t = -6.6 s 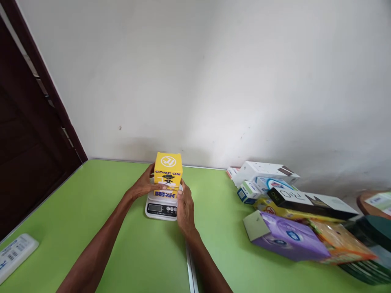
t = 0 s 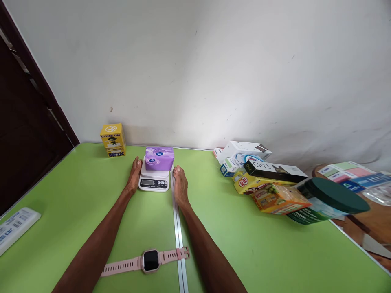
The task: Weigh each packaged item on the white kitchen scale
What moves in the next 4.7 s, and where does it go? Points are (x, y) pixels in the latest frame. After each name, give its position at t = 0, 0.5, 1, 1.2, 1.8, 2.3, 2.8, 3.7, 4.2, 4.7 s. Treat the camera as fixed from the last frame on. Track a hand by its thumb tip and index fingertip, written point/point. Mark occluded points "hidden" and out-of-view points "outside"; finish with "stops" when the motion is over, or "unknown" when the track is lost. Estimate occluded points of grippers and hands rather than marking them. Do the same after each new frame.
purple tissue pack: (159, 159) (159, 159) (162, 159) (161, 158) (109, 159) (106, 156) stops
small orange package: (280, 199) (280, 199) (280, 199) (280, 199) (280, 199) (280, 199) (280, 199) (282, 204) (279, 203) (257, 216)

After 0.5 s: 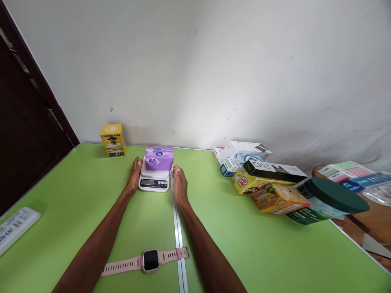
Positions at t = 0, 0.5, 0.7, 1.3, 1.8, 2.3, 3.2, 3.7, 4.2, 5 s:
purple tissue pack: (159, 159) (162, 159) (161, 158) (109, 159) (106, 155) stops
small orange package: (280, 199) (280, 199) (280, 199) (280, 199) (280, 199) (280, 199) (282, 204) (278, 203) (257, 215) (158, 155)
right hand: (178, 168)/(173, 165) (174, 167)/(171, 161) (170, 165)/(165, 160) (110, 157)/(112, 158) (111, 175)/(122, 158) (308, 217)/(304, 208) (325, 220)/(289, 215) (307, 211)/(276, 203) (275, 222)/(250, 214) (165, 151)/(158, 155)

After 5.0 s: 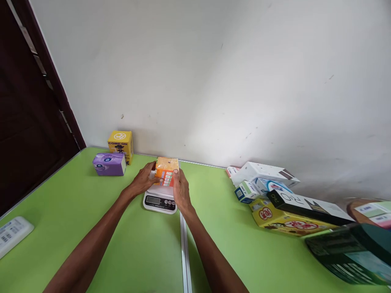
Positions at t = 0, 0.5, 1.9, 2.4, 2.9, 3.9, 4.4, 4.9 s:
small orange package: (167, 172) (169, 175) (169, 175) (169, 175) (169, 175) (152, 153) (145, 154) (143, 156)
left hand: (164, 178)/(161, 164) (155, 169)/(148, 159) unknown
right hand: (176, 169)/(167, 170) (187, 178)/(184, 172) (190, 186)/(180, 176) (191, 186)/(184, 177) (182, 184)/(188, 174) (152, 160)/(153, 148) (147, 159)/(143, 151) (161, 163)/(161, 155)

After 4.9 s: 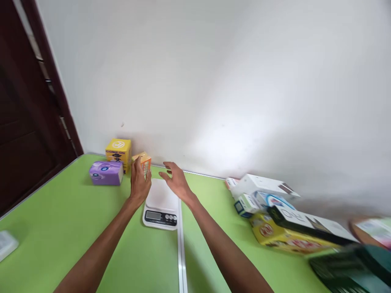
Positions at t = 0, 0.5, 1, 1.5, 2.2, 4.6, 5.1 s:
dark green lidded tub: (354, 270) (354, 270) (360, 273) outside (170, 177) (165, 178) (165, 178)
left hand: (148, 169)/(141, 156) (248, 245)/(245, 216) outside/(305, 269) outside/(298, 269) (173, 197)/(163, 174) unknown
right hand: (159, 172)/(159, 164) outside (344, 269)/(380, 280) outside (159, 194)/(173, 181) (188, 200)/(181, 189) (188, 200)/(180, 189)

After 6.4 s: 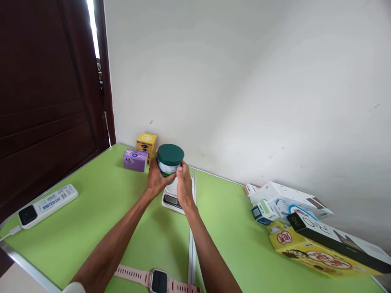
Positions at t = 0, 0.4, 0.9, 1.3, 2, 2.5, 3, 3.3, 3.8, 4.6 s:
dark green lidded tub: (169, 160) (152, 167) (150, 159) stops
slim black and white PRO box: (336, 241) (336, 241) (336, 241) (336, 241) (336, 241) (317, 230) (320, 234) (306, 231) (192, 181) (183, 182)
long yellow snack box: (318, 255) (318, 255) (318, 255) (318, 255) (320, 252) (310, 248) (304, 251) stops
left hand: (177, 173)/(161, 156) (159, 178)/(143, 163) (155, 171)/(140, 159) (158, 167)/(142, 153) (308, 258)/(284, 212) (310, 257)/(286, 223) (293, 229)/(287, 212) (283, 226)/(279, 209) (180, 181)/(177, 171) (163, 174)/(162, 172)
right hand: (180, 167)/(177, 159) (157, 165)/(155, 163) (164, 178)/(168, 168) (257, 232)/(257, 223) outside/(338, 247) (365, 263)/(305, 244) (369, 276)/(309, 250) (374, 268)/(363, 253) (209, 192)/(211, 182) unknown

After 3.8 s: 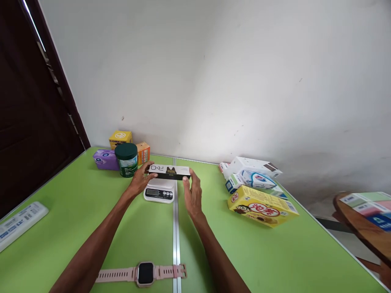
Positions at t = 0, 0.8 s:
left hand: (158, 174)/(155, 164) (142, 170)/(142, 168)

